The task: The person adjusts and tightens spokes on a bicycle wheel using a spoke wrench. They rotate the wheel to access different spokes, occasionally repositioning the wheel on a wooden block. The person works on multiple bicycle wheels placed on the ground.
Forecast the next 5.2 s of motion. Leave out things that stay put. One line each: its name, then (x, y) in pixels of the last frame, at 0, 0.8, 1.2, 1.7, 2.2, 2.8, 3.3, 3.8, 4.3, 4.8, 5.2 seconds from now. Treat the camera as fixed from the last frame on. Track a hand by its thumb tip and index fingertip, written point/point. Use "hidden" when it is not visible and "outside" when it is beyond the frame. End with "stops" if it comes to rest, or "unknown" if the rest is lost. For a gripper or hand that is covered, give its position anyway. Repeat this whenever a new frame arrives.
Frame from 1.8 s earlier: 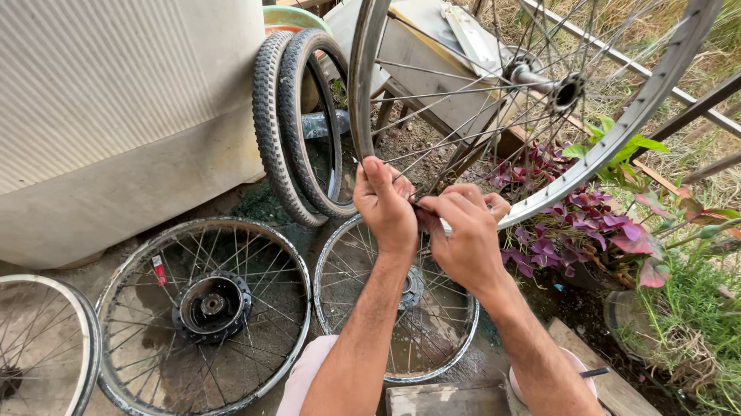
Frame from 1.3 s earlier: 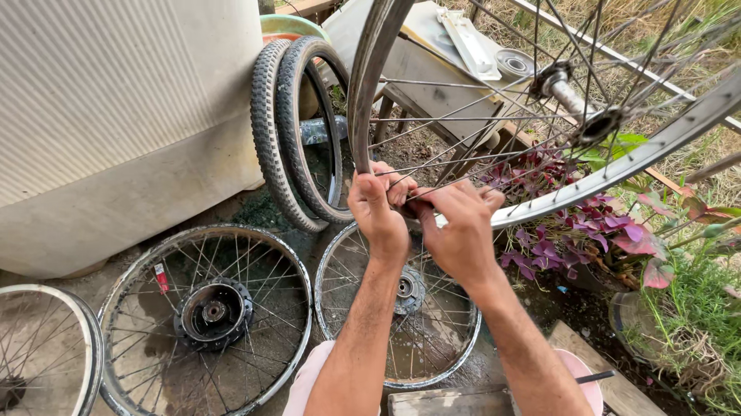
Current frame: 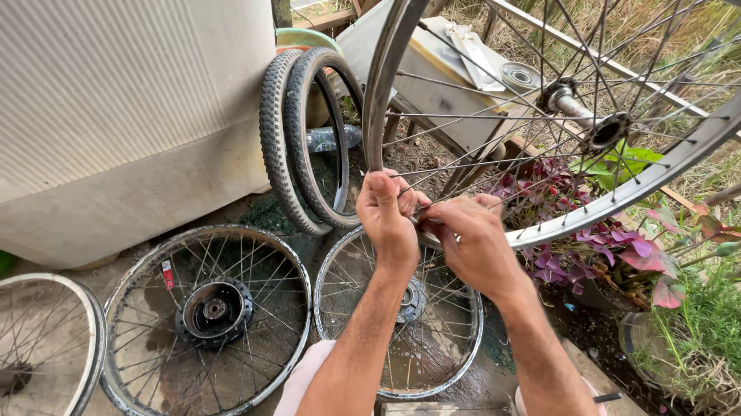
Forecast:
silver spoked bicycle wheel: (579, 112) (544, 79) (533, 72) (525, 70) (514, 68) (536, 89) (520, 74) (514, 75) (520, 102) (506, 105) (511, 101)
small dark sandpaper piece: (424, 215) (432, 200) (431, 201) (421, 229) (427, 231) (416, 231) (411, 216) (411, 228) (407, 197) (401, 213) (407, 200)
left hand: (371, 180)/(394, 186) (352, 179)/(380, 195) (343, 180)/(376, 196) (330, 176)/(368, 196) (327, 175)/(369, 195) (328, 177)/(362, 183) (317, 176)/(356, 187) (315, 178)/(352, 180) (370, 175)/(385, 187) (361, 171)/(380, 185) (360, 173)/(380, 190)
right hand: (432, 226)/(424, 216) (429, 202)/(428, 196) (433, 198)/(430, 196) (436, 221)/(422, 220) (454, 229)/(427, 230) (430, 222)/(419, 216) (424, 213)/(412, 210) (423, 227)/(410, 217) (402, 200)/(411, 188) (405, 205)/(410, 192) (407, 202)/(416, 190)

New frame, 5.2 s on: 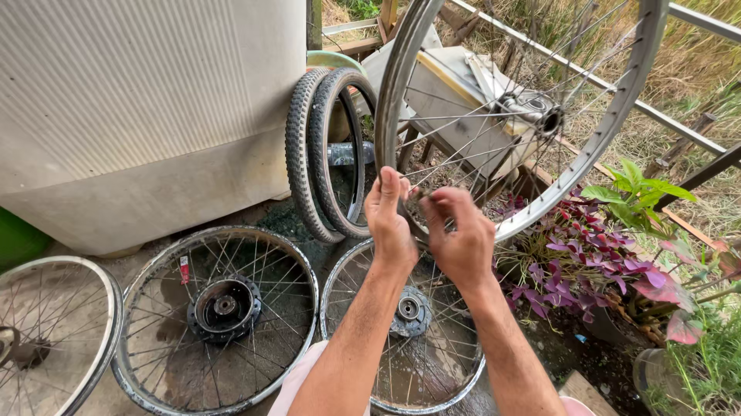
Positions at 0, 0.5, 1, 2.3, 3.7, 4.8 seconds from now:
silver spoked bicycle wheel: (527, 113) (536, 123) (527, 111) (521, 92) (549, 107) (556, 101)
small dark sandpaper piece: (424, 202) (416, 207) (417, 215) (424, 200) (444, 220) (440, 203)
left hand: (381, 174)/(398, 191) (389, 174)/(401, 193) (365, 169)/(386, 188) (360, 171)/(388, 185) (359, 179)/(390, 191) (359, 186)/(391, 202)
right hand: (423, 204)/(433, 193) (416, 208)/(421, 195) (423, 216)/(425, 204) (435, 199)/(439, 190) (445, 224)/(442, 208) (433, 206)/(433, 197)

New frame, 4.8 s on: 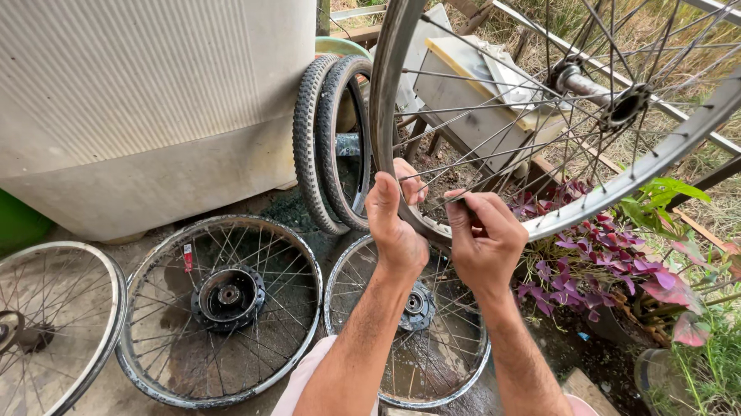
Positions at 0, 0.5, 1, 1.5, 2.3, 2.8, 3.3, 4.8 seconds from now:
silver spoked bicycle wheel: (593, 92) (575, 91) (579, 95) (609, 112) (584, 98) (610, 123) (645, 138) (554, 249)
small dark sandpaper piece: (456, 198) (426, 225) (430, 214) (463, 210) (448, 208) (448, 215) (554, 174) hidden
left hand: (374, 177)/(406, 196) (361, 168)/(392, 191) (365, 170)/(397, 191) (373, 170)/(404, 195) (391, 170)/(419, 187) (397, 174)/(423, 190) (419, 182)/(440, 201) (454, 274)/(442, 296)
right hand: (449, 200)/(449, 191) (435, 228)/(429, 213) (436, 220)/(432, 211) (448, 213)/(458, 204) (440, 208)/(451, 194) (439, 218)/(445, 205) (555, 171)/(562, 169) (552, 408)/(543, 403)

